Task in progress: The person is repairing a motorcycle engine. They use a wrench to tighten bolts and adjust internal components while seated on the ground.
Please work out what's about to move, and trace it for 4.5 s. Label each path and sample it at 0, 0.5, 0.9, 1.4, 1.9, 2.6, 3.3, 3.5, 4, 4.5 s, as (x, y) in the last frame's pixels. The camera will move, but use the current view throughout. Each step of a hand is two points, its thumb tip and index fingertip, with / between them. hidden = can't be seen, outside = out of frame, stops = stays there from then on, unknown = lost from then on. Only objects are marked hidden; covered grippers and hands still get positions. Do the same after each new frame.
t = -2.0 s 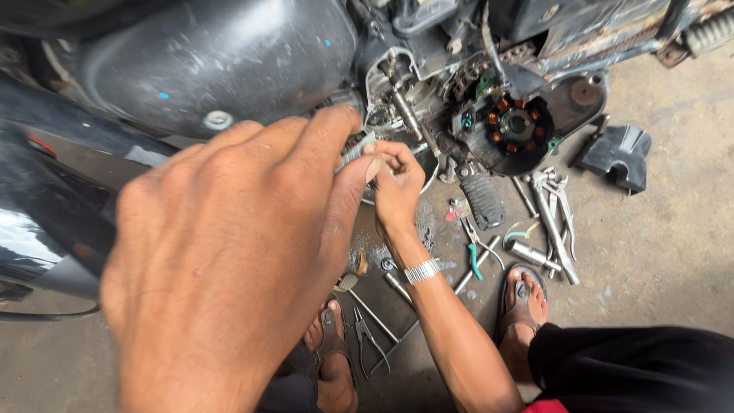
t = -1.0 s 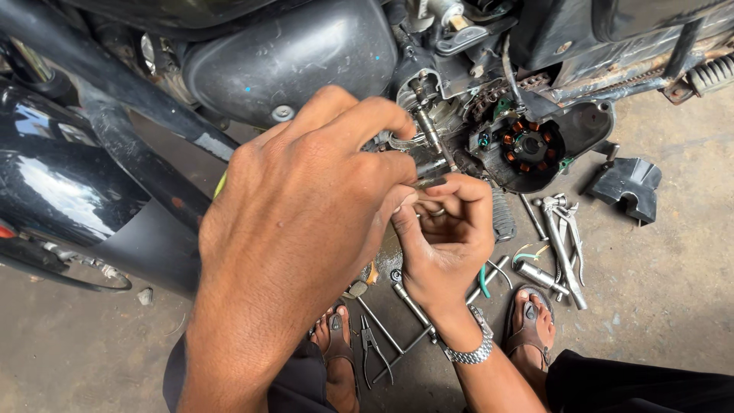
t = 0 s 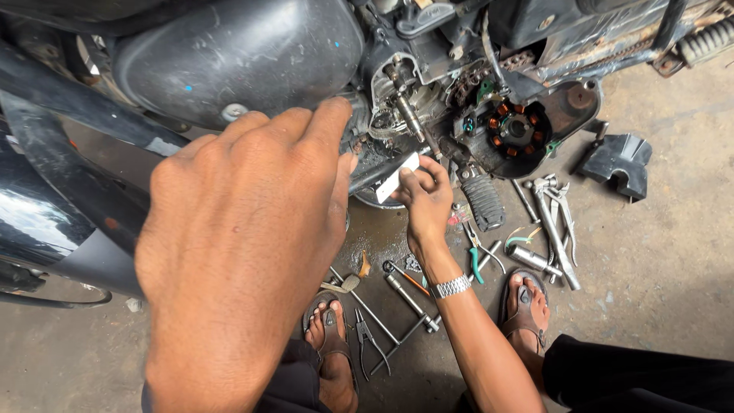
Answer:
flat metal scraper blade: (397, 178) (395, 166) (429, 144) hidden hidden hidden hidden hidden hidden hidden
left hand: (350, 162)/(326, 123) (363, 166)/(335, 119) (373, 167)/(334, 145) (372, 158)/(336, 145) (365, 159)/(339, 148) (382, 202)/(355, 140) (365, 159)/(347, 148) (343, 184)/(342, 147) (343, 186)/(343, 152) (344, 192)/(342, 157)
right hand: (405, 173)/(416, 160) (408, 152)/(406, 143) (412, 150)/(410, 150) (405, 135)/(414, 143) (400, 137)/(411, 136) unknown

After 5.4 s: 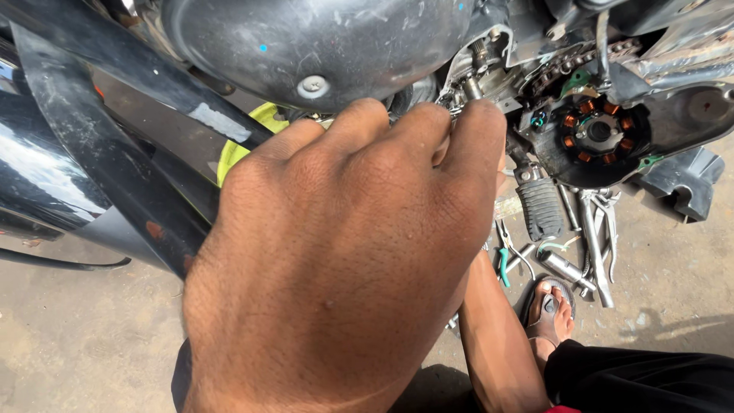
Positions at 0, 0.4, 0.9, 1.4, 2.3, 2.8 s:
left hand: (442, 194)/(444, 140) (445, 186)/(442, 149) (449, 175)/(446, 145) (447, 185)/(444, 153) (446, 172)/(448, 149) (452, 175)/(449, 147)

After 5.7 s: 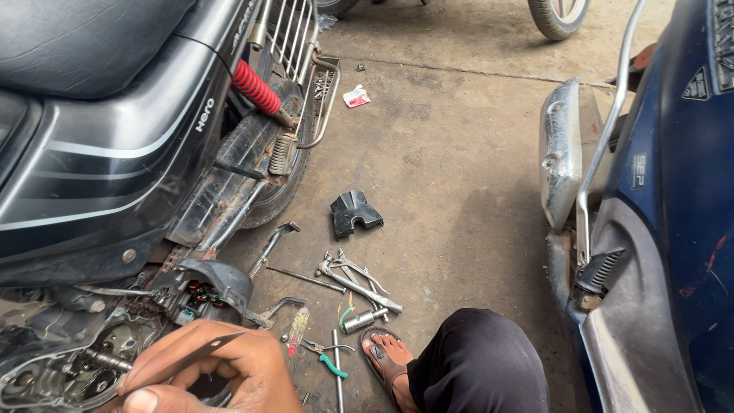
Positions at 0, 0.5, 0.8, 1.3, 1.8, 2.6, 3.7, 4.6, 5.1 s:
flat metal scraper blade: (197, 354) (134, 386) outside outside outside outside (137, 380) (172, 353) (161, 363)
right hand: (147, 395)/(150, 382) outside/(119, 403) outside outside outside outside outside/(126, 401) (166, 372)/(175, 360) (148, 367)/(156, 351)

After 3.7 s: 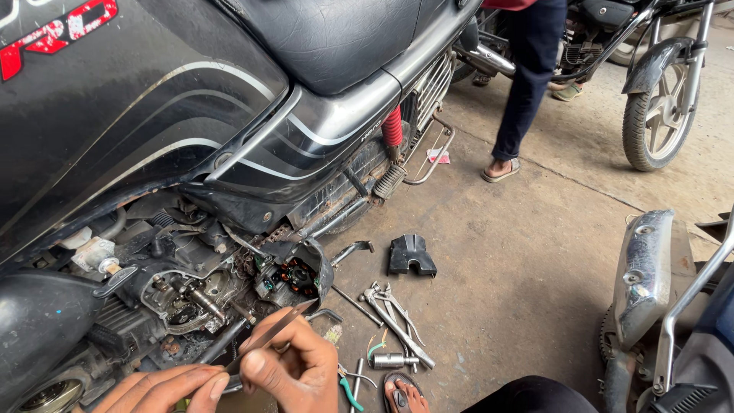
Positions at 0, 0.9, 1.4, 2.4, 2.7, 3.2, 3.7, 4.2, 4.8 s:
flat metal scraper blade: (275, 328) (237, 320) (225, 325) hidden hidden hidden hidden hidden (79, 390)
left hand: (218, 372)/(207, 367) outside outside outside outside outside outside outside/(107, 412) outside
right hand: (257, 348)/(257, 342) (227, 336)/(237, 328) (215, 323)/(224, 312) (212, 324)/(217, 319) (213, 323)/(217, 316) (210, 326)/(217, 323) (212, 324)/(220, 322) (221, 403)/(236, 387) outside/(302, 398)

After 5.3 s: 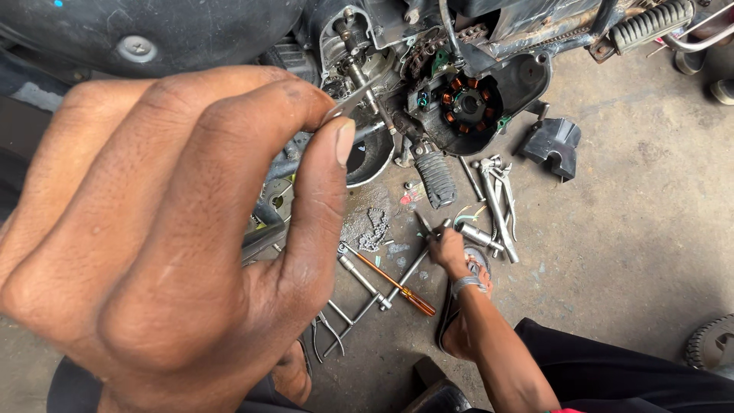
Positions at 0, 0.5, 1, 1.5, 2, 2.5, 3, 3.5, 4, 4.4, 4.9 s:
flat metal scraper blade: (353, 95) (338, 85) (321, 74) (335, 80) (339, 82) (341, 82) (342, 82) (336, 81) (323, 72) (315, 67) (312, 70)
green-handled needle-nose pliers: (431, 232) (435, 213) (365, 189) (361, 172) hidden hidden hidden hidden hidden hidden hidden
left hand: (289, 137)/(280, 131) (302, 126)/(289, 122) (282, 121)/(269, 118) (284, 129)/(276, 114) (279, 143)/(278, 111) (272, 139)/(279, 106) (274, 149)/(275, 114) (272, 142)/(273, 109) (266, 130)/(261, 101) (265, 125)/(256, 94) (264, 122)/(256, 103)
right hand: (426, 229)/(431, 225) (434, 213)/(429, 219) (366, 188)/(361, 206) (365, 157)/(358, 177) (372, 160)/(362, 165) (371, 163)/(366, 167) (365, 165)/(367, 161) (365, 168)/(368, 160) (366, 172)/(368, 162) (367, 174)/(369, 162) (364, 172)/(364, 157)

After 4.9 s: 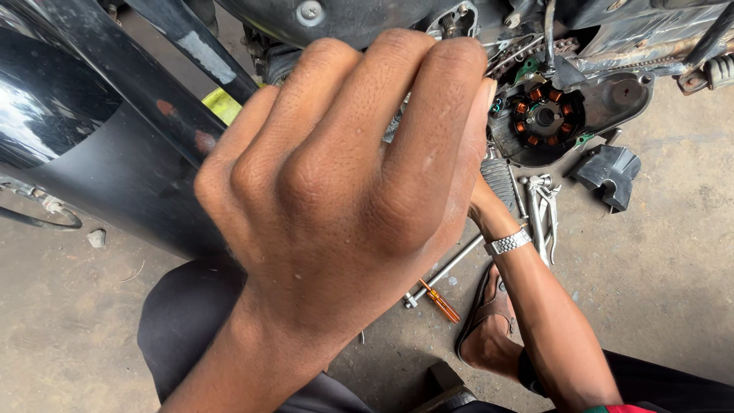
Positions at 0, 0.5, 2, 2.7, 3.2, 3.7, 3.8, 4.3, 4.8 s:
flat metal scraper blade: (513, 56) (515, 53) (525, 90) hidden hidden hidden hidden (423, 119) (417, 105)
left hand: (438, 100)/(446, 81) (436, 99)/(447, 75) (469, 106)/(465, 101) (484, 113)/(471, 118) (471, 108)/(472, 100) (485, 93)/(463, 108) (478, 112)/(457, 110) (414, 138)/(418, 113) (396, 117)/(397, 111)
right hand: (419, 170)/(421, 156) (416, 181)/(417, 164) (401, 234)/(409, 187) (400, 190)/(413, 154) (414, 141)/(421, 125) (421, 140)/(417, 122) (426, 138)/(421, 119) (441, 114)/(437, 106) (433, 102)/(443, 87)

